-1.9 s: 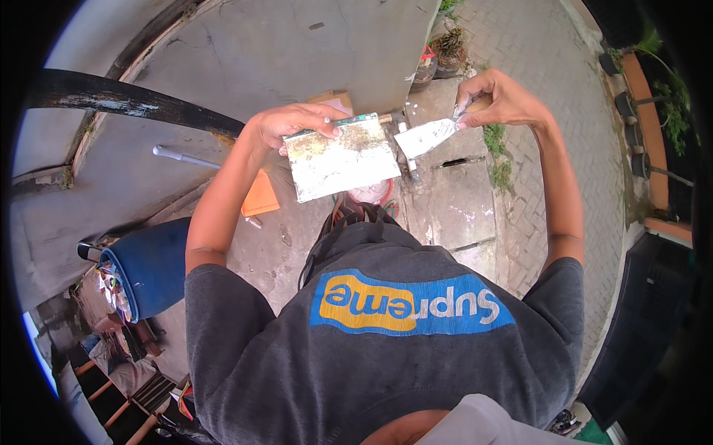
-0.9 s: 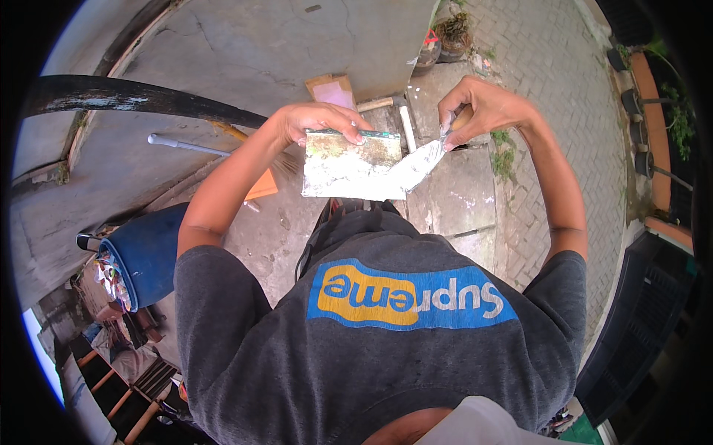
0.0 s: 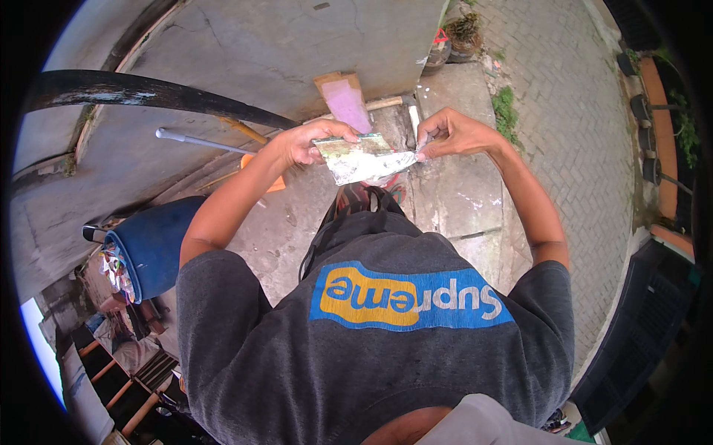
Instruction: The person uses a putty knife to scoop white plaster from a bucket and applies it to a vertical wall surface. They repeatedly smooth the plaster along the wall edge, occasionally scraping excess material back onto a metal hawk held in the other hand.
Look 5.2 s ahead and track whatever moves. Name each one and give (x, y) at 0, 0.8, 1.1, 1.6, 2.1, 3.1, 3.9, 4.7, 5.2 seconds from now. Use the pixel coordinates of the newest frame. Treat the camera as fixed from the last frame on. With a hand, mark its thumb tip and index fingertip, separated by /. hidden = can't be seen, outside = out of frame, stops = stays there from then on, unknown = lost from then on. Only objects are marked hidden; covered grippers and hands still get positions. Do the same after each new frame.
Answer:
putty knife with wooden handle: (408, 158) (454, 4) outside outside outside outside outside outside outside
rectangular metal hawk with green edge: (356, 158) (318, 33) (329, 53) (331, 40) (334, 24) (337, 5) (270, 84) (262, 95) (283, 90)
left hand: (346, 132)/(357, 143) (299, 38)/(311, 37) (314, 54)/(325, 52) (317, 39)/(329, 41) (321, 25)/(334, 25) (322, 10)/(336, 10) (258, 93)/(265, 88) (258, 97)/(264, 95) (264, 103)/(268, 103)
right hand: (419, 158)/(423, 155) (464, 26)/(454, 11) outside outside outside outside outside outside outside

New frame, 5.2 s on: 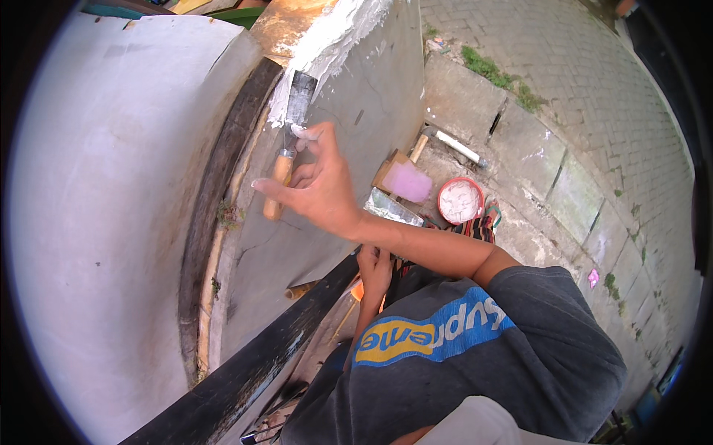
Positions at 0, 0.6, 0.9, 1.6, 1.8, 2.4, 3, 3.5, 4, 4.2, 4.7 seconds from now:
putty knife with wooden handle: (291, 136) (294, 186) (362, 82) (318, 101) (308, 117) (289, 184) (338, 92) (305, 129) (348, 101) (352, 76) (324, 81)
rectangular metal hawk with green edge: (389, 215) (392, 224) (391, 228) (390, 229) (388, 234) (393, 221) stops
right hand: (260, 183)/(300, 137) (283, 230)/(304, 174) (348, 105)/(368, 68) (293, 130)/(330, 90) (279, 156)/(318, 107) (276, 231)/(299, 169) (319, 115)/(344, 81) (278, 162)/(315, 122) (328, 134)/(357, 88) (334, 98)/(359, 63) (300, 110)/(334, 67)

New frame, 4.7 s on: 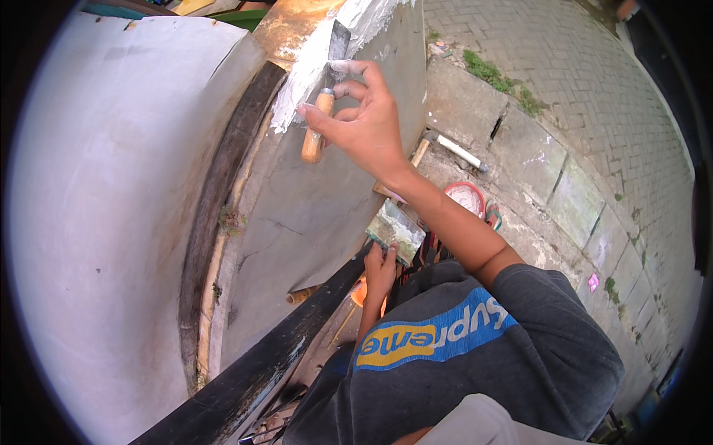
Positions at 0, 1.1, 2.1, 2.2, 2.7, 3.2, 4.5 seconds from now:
putty knife with wooden handle: (329, 86) (312, 121) (290, 178) (300, 192) (360, 116) (343, 115) (373, 37)
left hand: (392, 244)/(390, 241) (391, 243)/(390, 239) (395, 244)/(389, 238) (395, 244)/(386, 237) (393, 239)/(389, 237) (402, 245)/(395, 250) (405, 234)/(398, 240)
right hand: (305, 114)/(340, 71) (284, 155)/(325, 106) (278, 218)/(299, 173) (294, 226)/(307, 180) (370, 128)/(350, 126) (359, 122)/(341, 125) (383, 45)/(370, 44)

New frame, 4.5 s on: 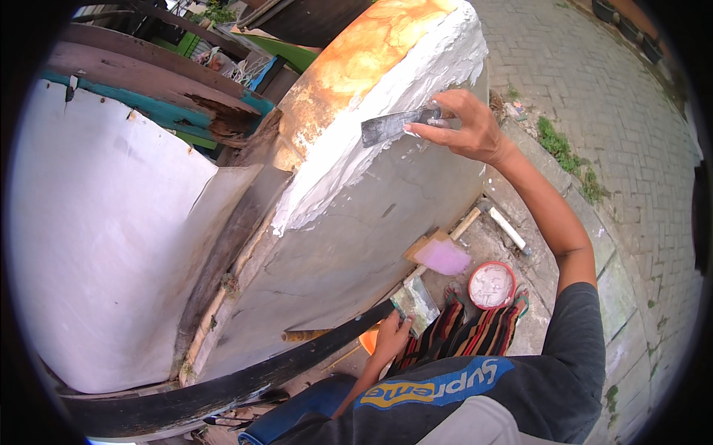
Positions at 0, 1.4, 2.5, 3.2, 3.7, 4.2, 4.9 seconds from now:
putty knife with wooden handle: (418, 119) (381, 163) (378, 168) (470, 67) (398, 151) (473, 71) (420, 124)
rectangular metal hawk with green edge: (416, 305) (416, 292) (417, 288) (402, 278) (405, 280) stops
left hand: (412, 314)/(405, 316) (409, 305)/(410, 299) (412, 302)/(411, 297) (393, 292)/(397, 282) (397, 295)/(398, 283) (395, 294)/(397, 283) (396, 298)/(399, 290)
right hand: (429, 128)/(410, 130) (420, 164)/(377, 174) (409, 173)/(373, 180) (496, 83)/(467, 76) (425, 153)/(392, 164) (499, 78)/(470, 74) (451, 129)/(411, 134)

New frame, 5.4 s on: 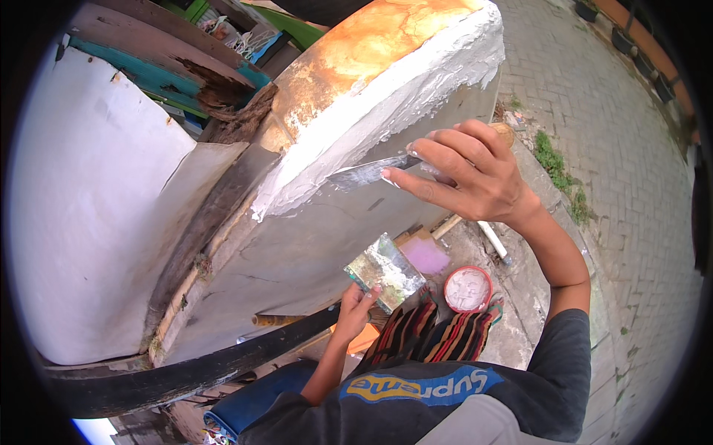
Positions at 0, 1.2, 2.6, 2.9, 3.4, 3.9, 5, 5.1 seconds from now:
putty knife with wooden handle: (403, 162) (406, 149) (469, 84) (508, 71) (489, 67) (489, 56) (541, 28) (520, 30)
right hand: (434, 163)/(398, 166) (436, 153)/(400, 154) (496, 96)/(464, 86) (524, 91)/(497, 75) (513, 82)/(485, 66) (516, 67)/(485, 54) (553, 46)/(540, 24) (542, 48)/(526, 26)

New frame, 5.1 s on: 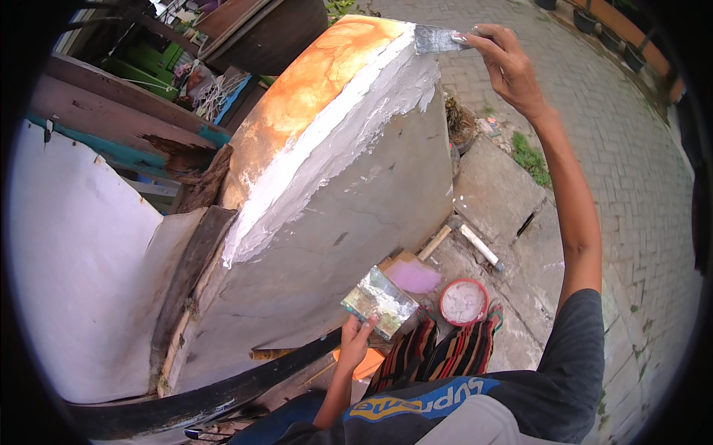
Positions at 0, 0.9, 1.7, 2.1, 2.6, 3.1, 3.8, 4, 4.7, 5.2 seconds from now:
putty knife with wooden handle: (462, 40) (477, 43) (434, 262) (463, 275) (479, 294) (466, 318) (428, 166) (414, 165) (422, 132) (417, 165)
rectangular metal hawk with green edge: (379, 303) (382, 301) (395, 285) (382, 293) (397, 326) (405, 325) (393, 327) (390, 330) (391, 334) (392, 336)
left hand: (372, 316)/(374, 306) (375, 314)/(377, 306) (373, 286)/(393, 273) (361, 295)/(377, 273) (385, 309)/(403, 299) (396, 313)/(413, 302) (379, 315)/(387, 317) (379, 320)/(387, 321) (379, 328)/(387, 326) (380, 332)/(388, 330)
right hand: (488, 53)/(467, 35) (487, 55)/(475, 38) (452, 270)/(431, 260) (483, 278)/(461, 271) (482, 296)/(474, 294) (466, 318)/(459, 317) (434, 191)/(430, 169) (417, 181)/(411, 163) (426, 152)/(412, 133) (449, 171)/(414, 162)

